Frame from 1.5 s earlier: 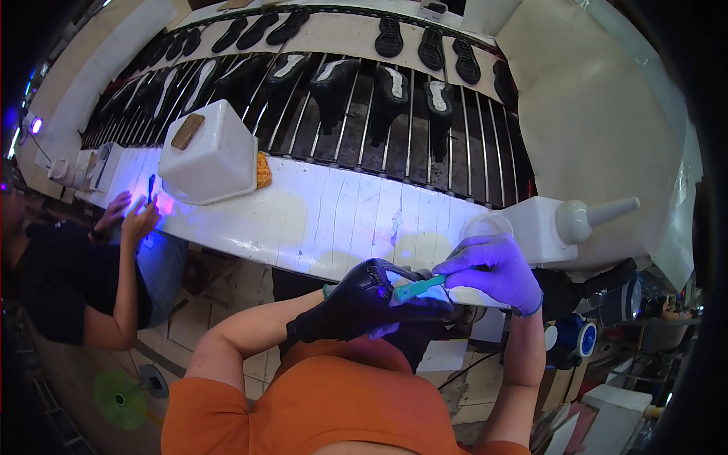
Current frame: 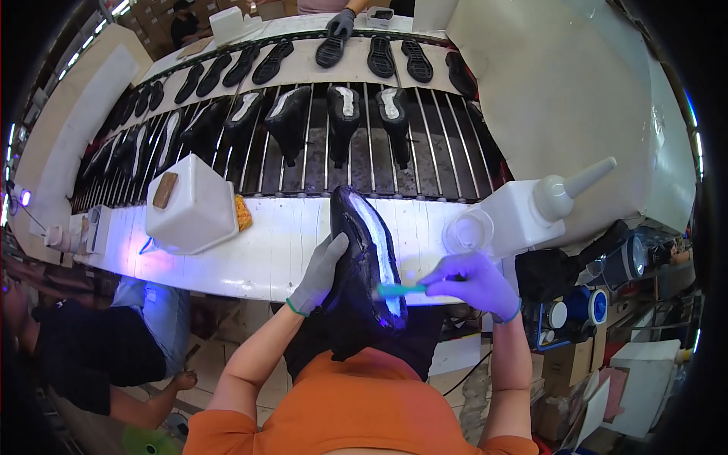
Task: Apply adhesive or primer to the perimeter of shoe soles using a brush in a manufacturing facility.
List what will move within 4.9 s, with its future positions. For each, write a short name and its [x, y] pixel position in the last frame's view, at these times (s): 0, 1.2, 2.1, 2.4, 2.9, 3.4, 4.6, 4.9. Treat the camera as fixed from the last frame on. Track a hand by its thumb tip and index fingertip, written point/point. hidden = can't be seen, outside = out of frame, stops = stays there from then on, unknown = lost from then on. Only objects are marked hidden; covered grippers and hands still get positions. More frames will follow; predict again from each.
black shoe upper with white bottom strip: [362, 271] [337, 273] [379, 255] [402, 241] [459, 122] [451, 131] [442, 129] [439, 126]
green toothbrush: [407, 290] [399, 253] [481, 265] stops
left hand: [341, 235]/[358, 237] [308, 241]/[342, 246] [335, 246]/[354, 225] [360, 251]/[353, 213] [342, 233]/[329, 210] [350, 235]/[346, 215] [356, 235]/[356, 219] [364, 220]/[364, 197]
right hand: [429, 287]/[426, 280] [413, 274]/[410, 262] [376, 319]/[397, 280] [415, 280]/[419, 258] [454, 151]/[470, 139] [395, 202]/[419, 181] [429, 167]/[454, 158] [360, 282]/[362, 253]

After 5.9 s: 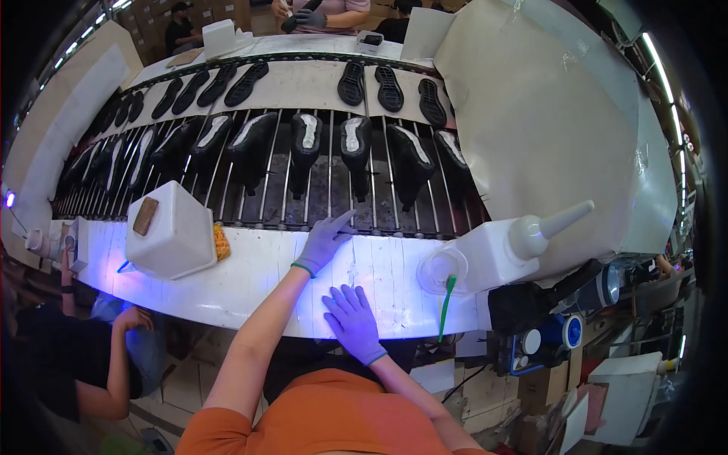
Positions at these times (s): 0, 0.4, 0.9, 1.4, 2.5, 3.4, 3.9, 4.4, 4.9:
left hand: [349, 238]/[352, 212] [360, 229]/[372, 206] [361, 229]/[368, 217] [345, 211]/[349, 200] [327, 213]/[327, 207] [399, 237]/[418, 225] [400, 236]/[409, 228] [413, 212]/[413, 195] [380, 249]/[383, 237]

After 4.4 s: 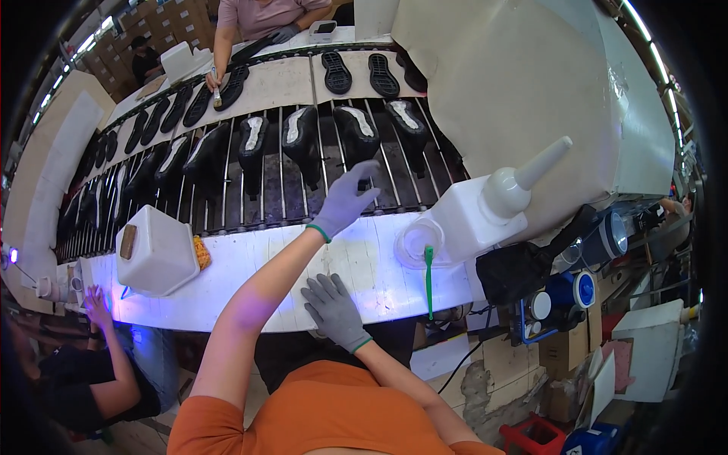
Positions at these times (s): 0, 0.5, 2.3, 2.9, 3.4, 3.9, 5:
left hand: [375, 189]/[373, 172] [350, 233]/[353, 221] [272, 217]/[268, 208] stops
right hand: [311, 306]/[306, 290] [310, 310]/[306, 295] [362, 250]/[364, 244] [373, 253]/[375, 249] [362, 254]/[363, 249] [366, 257]/[369, 250] [363, 254]/[363, 246]

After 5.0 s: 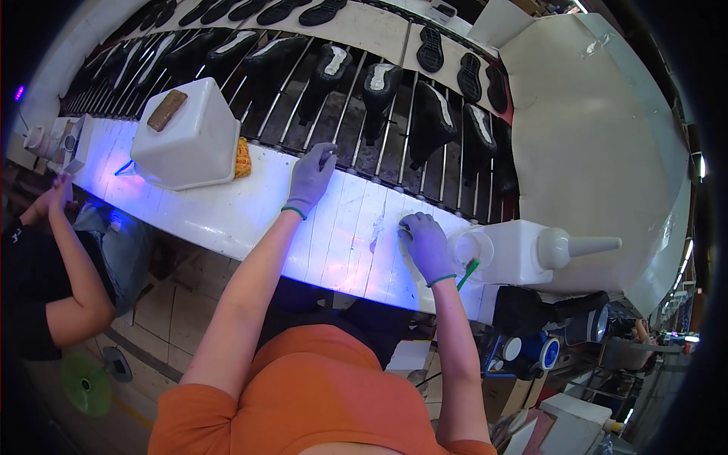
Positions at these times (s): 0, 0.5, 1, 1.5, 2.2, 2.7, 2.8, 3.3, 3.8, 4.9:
left hand: [333, 159]/[332, 146] [334, 159]/[333, 147] [334, 160]/[333, 147] [334, 160]/[333, 147] [334, 160]/[333, 148] [334, 160]/[332, 150] [335, 160]/[333, 150] [368, 252]/[375, 242] [395, 299]/[399, 288] [401, 317]/[401, 313]
right hand: [402, 234]/[405, 226] [402, 241]/[407, 236] [397, 244]/[403, 232] [397, 252]/[398, 247] [408, 299]/[416, 298] [415, 299]/[419, 295] [410, 300]/[413, 294] [413, 297]/[402, 277] [425, 293]/[414, 287] [454, 285]/[411, 248]

